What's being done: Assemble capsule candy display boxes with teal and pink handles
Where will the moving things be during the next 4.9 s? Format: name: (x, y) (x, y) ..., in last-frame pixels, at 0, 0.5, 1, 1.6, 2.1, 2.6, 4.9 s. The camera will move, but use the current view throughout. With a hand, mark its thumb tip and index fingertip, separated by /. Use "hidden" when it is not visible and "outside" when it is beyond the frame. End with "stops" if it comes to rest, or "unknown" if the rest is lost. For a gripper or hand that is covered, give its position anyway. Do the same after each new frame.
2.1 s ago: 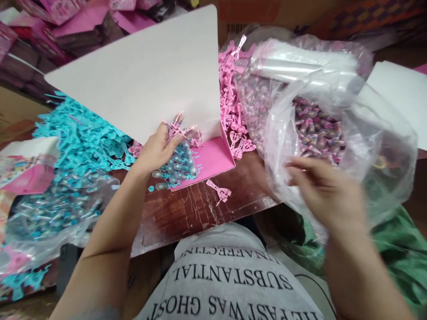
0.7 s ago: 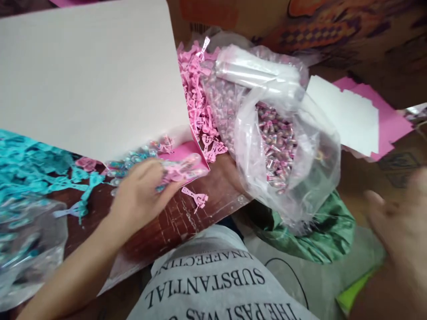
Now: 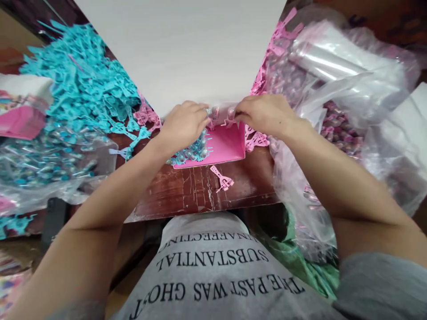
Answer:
pink handle fitted with candy capsules: (223, 116) (220, 115) (239, 106) (229, 115) (229, 115) (229, 115) hidden
pink plastic handle: (223, 180) (223, 180) (223, 180) (230, 175) (236, 171) (239, 181) (216, 130)
clear candy capsule with pink cap: hidden hidden hidden hidden hidden (251, 179) (223, 124)
left hand: (210, 120)/(210, 119) (208, 119)/(209, 121) (232, 111)/(225, 115) (226, 179)/(236, 179) (230, 174)/(229, 176) (242, 181)/(239, 187) (128, 138)/(116, 129)
right hand: (237, 115)/(235, 117) (234, 113)/(237, 116) (240, 105)/(240, 98) (337, 123)/(329, 115) (319, 168)/(324, 164) (250, 185)/(245, 178) (217, 132)/(222, 132)

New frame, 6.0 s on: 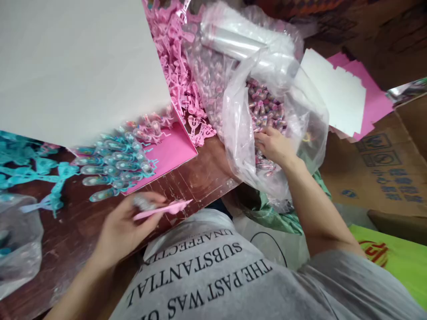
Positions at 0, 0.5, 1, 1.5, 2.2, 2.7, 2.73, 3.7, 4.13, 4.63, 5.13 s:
pink plastic handle: (170, 209) (206, 185) (203, 193) (201, 193) (203, 195) (203, 194) (203, 193) (186, 182) (185, 189) (176, 145) (165, 130)
clear candy capsule with pink cap: hidden (219, 177) (213, 184) (209, 190) (211, 191) (210, 190) (210, 190) (190, 169) (195, 178) (193, 136) (157, 128)
clear candy capsule with pink cap: hidden hidden hidden hidden hidden hidden hidden hidden (203, 189) (197, 138) (168, 120)
left hand: (162, 203)/(157, 198) (199, 186)/(198, 177) (206, 197)/(203, 186) (204, 198)/(205, 196) (205, 197)/(206, 202) (206, 195)/(208, 200) (206, 195)/(208, 200) (198, 186)/(195, 175) (198, 195)/(193, 191) (172, 168)/(157, 156) (145, 144)/(146, 147)
right hand: (255, 141)/(254, 138) (230, 181)/(222, 173) (219, 187)/(211, 181) (215, 192)/(206, 188) (214, 195)/(207, 185) (214, 195)/(208, 188) (214, 194)/(209, 187) (249, 157)/(247, 144) (202, 193)/(201, 189) (182, 151)/(178, 144) (170, 128)/(178, 126)

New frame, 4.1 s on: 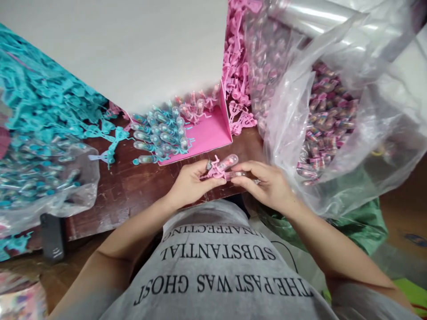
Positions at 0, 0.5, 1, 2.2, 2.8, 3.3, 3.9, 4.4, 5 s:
pink plastic handle: (216, 171) (220, 122) (207, 108) hidden hidden hidden hidden hidden hidden
clear candy capsule with pink cap: (229, 162) (241, 115) (200, 104) hidden hidden hidden hidden hidden hidden
clear candy capsule with pink cap: (236, 175) (244, 118) (212, 98) hidden hidden hidden hidden hidden hidden
pink plastic handle: hidden hidden hidden hidden (216, 180) (223, 178) (218, 171) (236, 179) (214, 179)
clear candy capsule with pink cap: hidden hidden hidden hidden (243, 174) (232, 178) (222, 160) (242, 165) (230, 174)
clear candy capsule with pink cap: hidden hidden hidden hidden hidden hidden hidden (256, 178) (228, 181)
left hand: (229, 180)/(223, 175) (210, 145)/(198, 132) (188, 118)/(186, 122) (157, 113)/(153, 105) (211, 183)/(217, 181) (222, 179)/(227, 176) (221, 171)/(221, 168) (241, 181)/(237, 178) (218, 181)/(216, 177)
right hand: (234, 178)/(233, 175) (225, 129)/(220, 122) (213, 106)/(220, 106) (342, 105)/(348, 91) (255, 178)/(250, 169) (234, 175)/(233, 176) (312, 156)/(308, 154) (255, 184)/(251, 177) (225, 185)/(222, 174)

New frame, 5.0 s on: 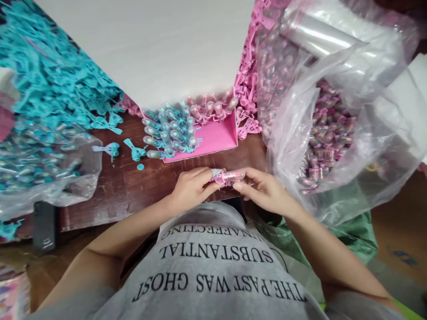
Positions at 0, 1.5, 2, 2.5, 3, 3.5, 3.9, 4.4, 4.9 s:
pink plastic handle: (220, 179) (205, 126) (204, 127) hidden hidden hidden hidden hidden hidden
clear candy capsule with pink cap: (235, 175) (208, 121) (207, 125) (196, 122) hidden hidden hidden hidden hidden
pink plastic handle: hidden hidden (123, 100) (123, 176) (201, 180) (241, 172) (245, 174) (251, 174) (240, 169)
clear candy capsule with pink cap: hidden hidden hidden hidden hidden (267, 171) (254, 175) (263, 177) (249, 160)
left hand: (223, 181)/(220, 177) (130, 124)/(132, 117) (127, 105)/(113, 92) (102, 158)/(118, 144) (201, 174)/(200, 174) (243, 173)/(241, 178) (247, 174)/(244, 183) (249, 174)/(250, 173) (251, 178)/(242, 174)
right hand: (230, 185)/(227, 175) (203, 129)/(206, 128) (207, 127)/(206, 127) (203, 119)/(206, 123) (334, 141)/(327, 143) (275, 177)/(264, 163) (266, 178)/(253, 170) (287, 172)/(277, 168) (293, 169)/(293, 160)

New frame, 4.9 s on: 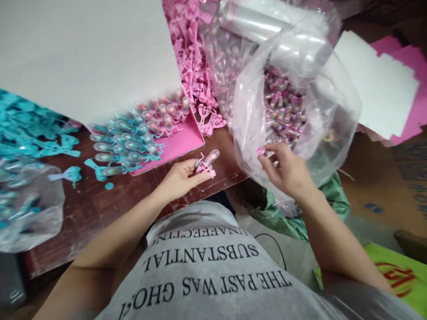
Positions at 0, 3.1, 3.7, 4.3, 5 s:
pink plastic handle: hidden (184, 167) (206, 171) (199, 172) (192, 171)
clear candy capsule with pink cap: hidden hidden (217, 166) (205, 169) (195, 159)
left hand: (215, 176)/(209, 173) (184, 178)/(190, 166) (210, 177)/(211, 177) (201, 176)/(202, 174) (199, 175)/(190, 173)
right hand: (253, 157)/(253, 149) (275, 140)/(277, 136) (217, 173)/(213, 163) (205, 173)/(207, 167) (227, 170)/(222, 162)

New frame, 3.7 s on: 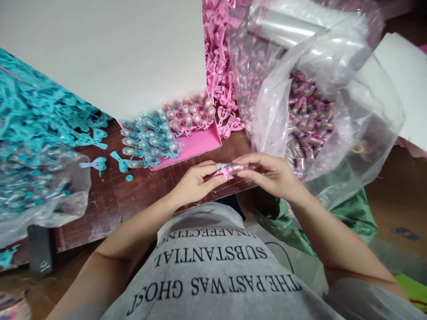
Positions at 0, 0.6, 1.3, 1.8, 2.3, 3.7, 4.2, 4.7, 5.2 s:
pink plastic handle: (225, 172) (215, 173) (210, 171) (204, 182) (199, 134) hidden hidden hidden hidden
clear candy capsule with pink cap: (238, 168) (223, 171) (214, 159) (216, 177) (208, 125) hidden hidden hidden hidden
clear candy capsule with pink cap: hidden hidden (243, 171) (216, 182) (216, 130) hidden hidden hidden hidden
pink plastic handle: hidden hidden hidden hidden hidden (241, 126) (235, 150) (229, 175) (214, 170)
clear candy capsule with pink cap: hidden hidden hidden hidden hidden hidden hidden (265, 158) (253, 168)
left hand: (229, 179)/(228, 179) (217, 177)/(218, 175) (217, 176)/(208, 173) (207, 184)/(200, 184) (178, 158)/(167, 157) (244, 139)/(242, 141) (236, 143)/(237, 150) (229, 168)/(234, 151) (215, 181)/(213, 180)
right hand: (237, 175)/(233, 165) (223, 174)/(224, 169) (246, 174)/(240, 164) (213, 186)/(210, 184) (200, 140)/(201, 137) (387, 132)/(345, 144) (306, 159)/(303, 153) (267, 165)/(268, 148) (250, 172)/(253, 164)

